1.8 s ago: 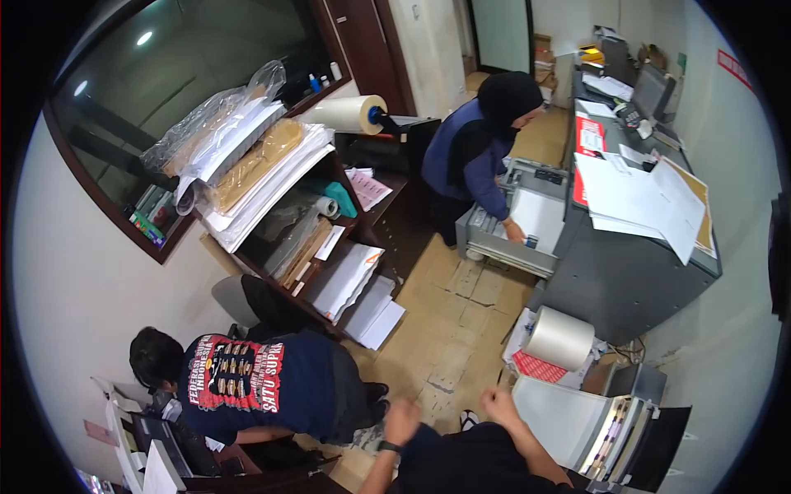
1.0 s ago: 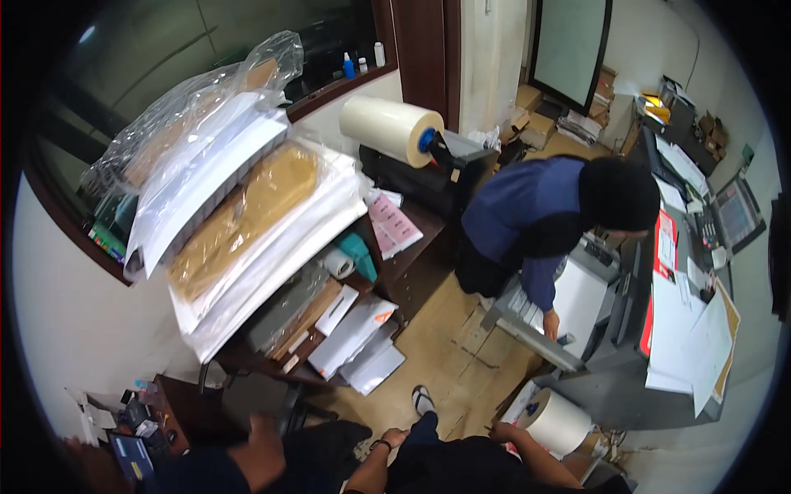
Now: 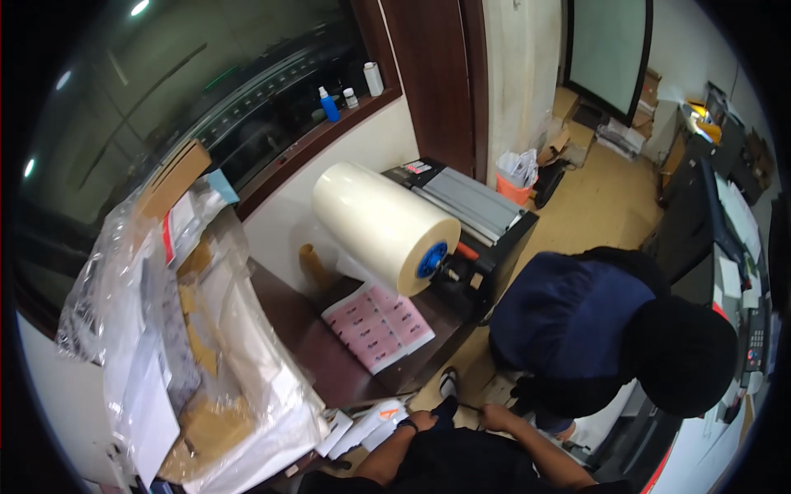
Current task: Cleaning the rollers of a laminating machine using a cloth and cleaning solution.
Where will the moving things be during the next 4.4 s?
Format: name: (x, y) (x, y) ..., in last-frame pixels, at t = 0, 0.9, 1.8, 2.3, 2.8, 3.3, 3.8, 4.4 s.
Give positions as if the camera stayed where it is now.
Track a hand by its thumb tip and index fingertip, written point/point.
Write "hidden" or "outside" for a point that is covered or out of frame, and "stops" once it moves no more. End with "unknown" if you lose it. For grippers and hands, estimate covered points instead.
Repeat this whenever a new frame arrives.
thin black tool: (468, 406) (459, 363) (523, 317) (573, 290) (582, 243) (527, 196) (467, 167) (450, 163)
left hand: (437, 417)/(429, 417) (419, 360)/(414, 362) (325, 220)/(339, 214) (322, 292)/(314, 296) (350, 213)/(323, 222) (465, 265)/(464, 281) (462, 214)/(454, 227) (480, 199)/(483, 214)
right hand: (477, 420)/(481, 415) (471, 375)/(476, 373) (520, 331)/(517, 334) (573, 300)/(571, 303) (585, 250)/(584, 255) (535, 194)/(535, 197) (473, 161)/(473, 162) (455, 156)/(450, 161)

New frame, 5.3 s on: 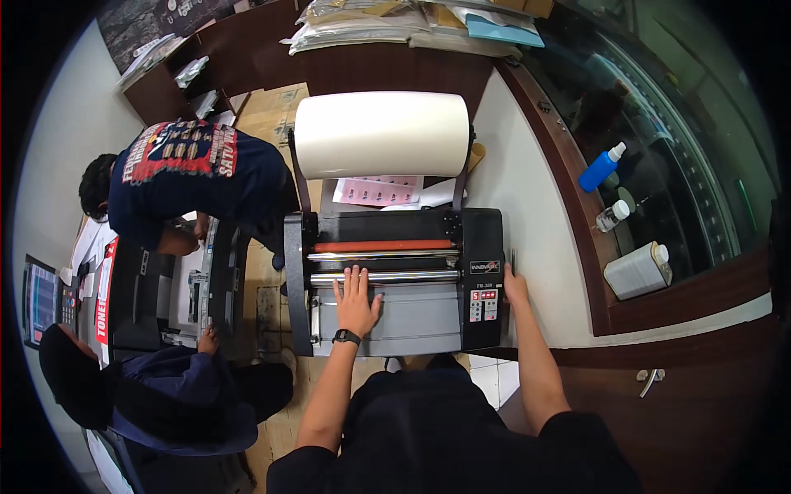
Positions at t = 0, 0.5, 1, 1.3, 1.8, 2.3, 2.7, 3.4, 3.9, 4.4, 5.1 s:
thin black tool: (512, 262) (513, 253) (516, 251) (518, 249) (520, 252) (508, 322) (495, 371) (560, 431) (621, 409) (614, 359) hidden
left hand: (379, 295)/(362, 269) (368, 299)/(350, 274) (320, 294)/(310, 270) (319, 294)/(313, 271) (320, 293)/(313, 272) (317, 298)/(308, 270) (339, 293)/(332, 284) (547, 338)/(571, 322) (566, 352)/(594, 342) (557, 353)/(589, 345) (557, 364)/(582, 360)
right hand: (508, 264)/(504, 281) (504, 252)/(492, 257) (505, 249)/(492, 253) (495, 242)/(484, 246) (493, 249)/(486, 253) (488, 342)/(496, 341) (502, 374)/(498, 377) (556, 426)/(554, 424) (620, 405)/(615, 398) (608, 351)/(604, 345) (602, 333)/(596, 330)

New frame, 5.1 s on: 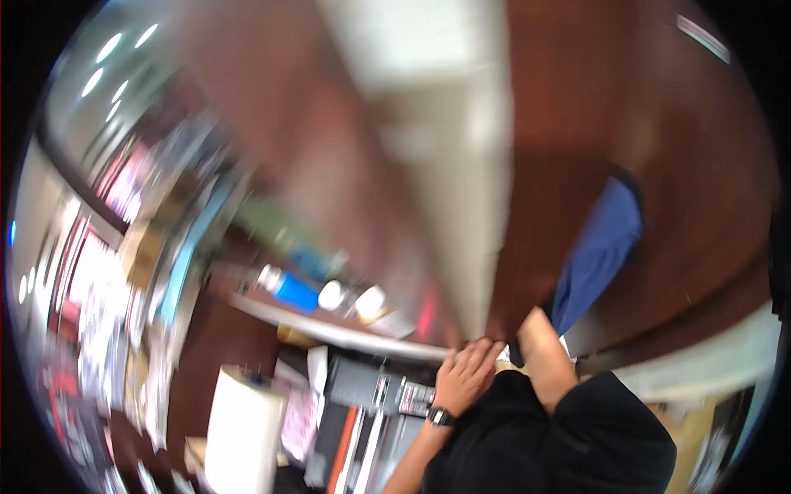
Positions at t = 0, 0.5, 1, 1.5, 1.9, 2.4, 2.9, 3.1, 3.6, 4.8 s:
yellow-brown cloth: hidden hidden hidden hidden hidden hidden hidden hidden (485, 460) (407, 428)
left hand: (490, 366)/(495, 345) (389, 457)/(381, 456) (387, 474)/(360, 476) (419, 492)/outside outside unknown
right hand: (495, 254)/(492, 256) (486, 379)/(486, 375) (399, 376)/(401, 372) (398, 439)/(379, 432) (422, 449)/(410, 447) (467, 413)/(449, 415) (438, 422)/(429, 411) (444, 424)/(435, 415) (495, 457)/(477, 456) (402, 430)/(397, 425)

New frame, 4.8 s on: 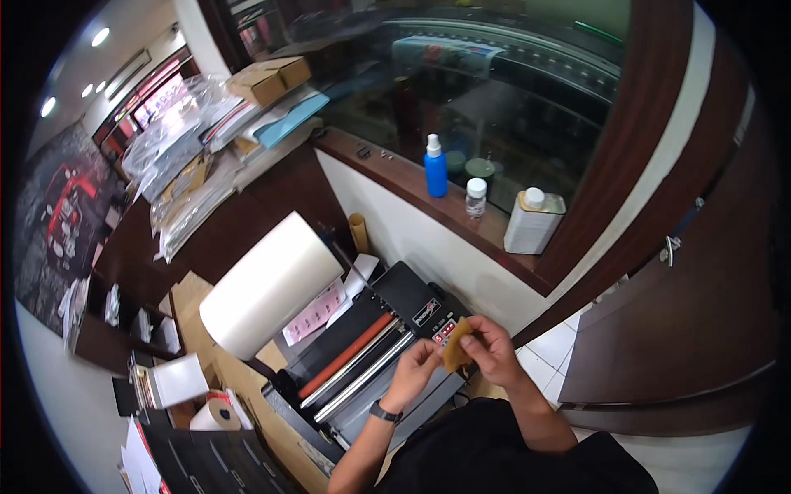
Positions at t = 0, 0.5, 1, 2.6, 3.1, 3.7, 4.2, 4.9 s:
small clear bottle: (476, 204) (476, 204) (469, 211) (411, 375) (394, 392) (400, 387) (404, 383) (404, 381)
white bottle cap: (476, 186) (476, 186) (475, 195) (412, 361) (430, 383) (409, 388) (404, 391) hidden
yellow-brown cloth: (456, 346) (497, 341) (499, 329) (394, 353) (423, 376) (406, 365) (403, 369) (396, 366)
left hand: (442, 351)/(445, 351) (490, 234)/(485, 222) (488, 210)/(471, 197) (422, 386)/(389, 345) (405, 397)/(379, 367) (412, 392)/(393, 379) (415, 389)/(395, 374) (415, 386)/(397, 368)
right hand: (460, 339)/(457, 333) (507, 334)/(503, 328) (507, 323)/(504, 318) (426, 366)/(404, 351) (432, 387)/(417, 377) (426, 362)/(419, 360) (413, 387)/(408, 374) (421, 378)/(395, 370)

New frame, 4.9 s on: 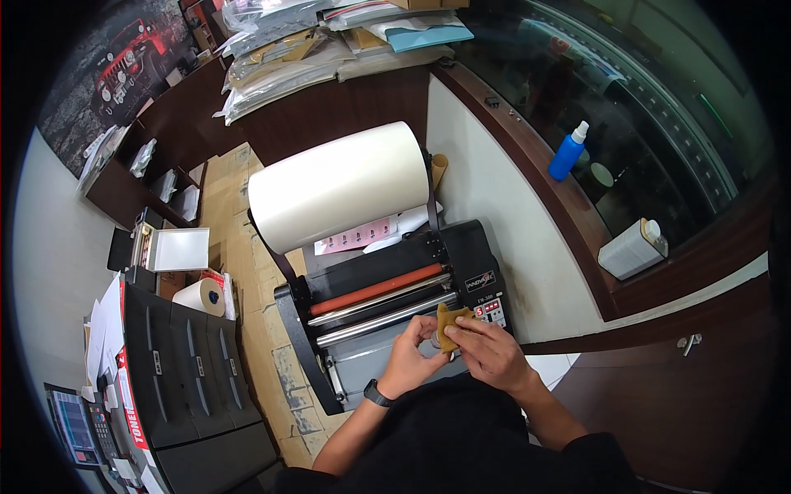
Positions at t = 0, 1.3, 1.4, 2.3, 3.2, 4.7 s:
small clear bottle: (439, 341) (436, 338) (436, 338) (452, 341) (442, 340) (586, 201)
white bottle cap: hidden hidden hidden (484, 331) (489, 317) (594, 187)
yellow-brown cloth: (450, 325) (450, 321) (450, 321) (464, 308) (448, 309) (439, 317)
left hand: (447, 351)/(439, 325) (452, 345)/(443, 321) (452, 344)/(444, 320) (458, 356)/(456, 328) (450, 354)/(444, 322) (431, 325)/(423, 317)
right hand: (464, 347)/(451, 329) (462, 337)/(451, 319) (461, 338)/(453, 317) (476, 301)/(466, 281) (491, 322)/(489, 294) (593, 192)/(597, 182)

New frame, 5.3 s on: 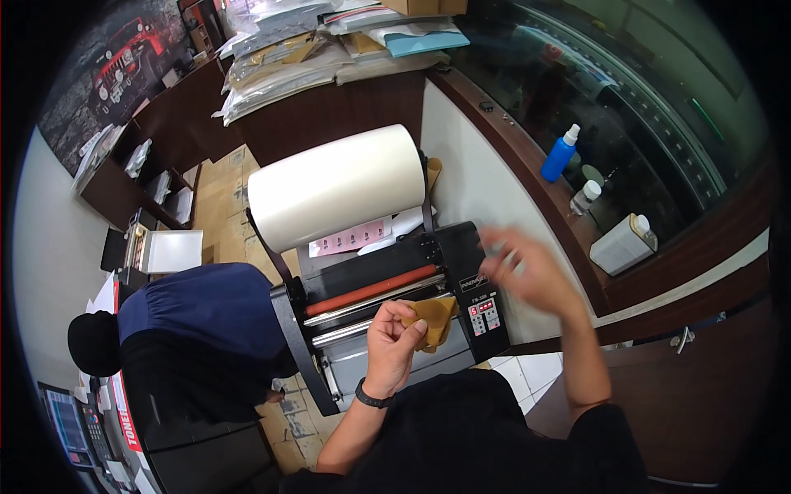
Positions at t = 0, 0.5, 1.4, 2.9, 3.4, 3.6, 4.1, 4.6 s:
yellow-brown cloth: (431, 320) (427, 333) (424, 302) (430, 300) (437, 299) (450, 294) stops
left hand: (421, 323)/(410, 314) (381, 351)/(374, 345) (321, 355)/(309, 338) (321, 354)/(310, 331) stops
right hand: (497, 259)/(495, 235) (437, 327)/(438, 326) (408, 322)/(410, 305) (423, 315)/(420, 303) (441, 310)/(443, 291) (445, 311)/(449, 291) (447, 311)/(452, 292) (441, 310)/(445, 291)

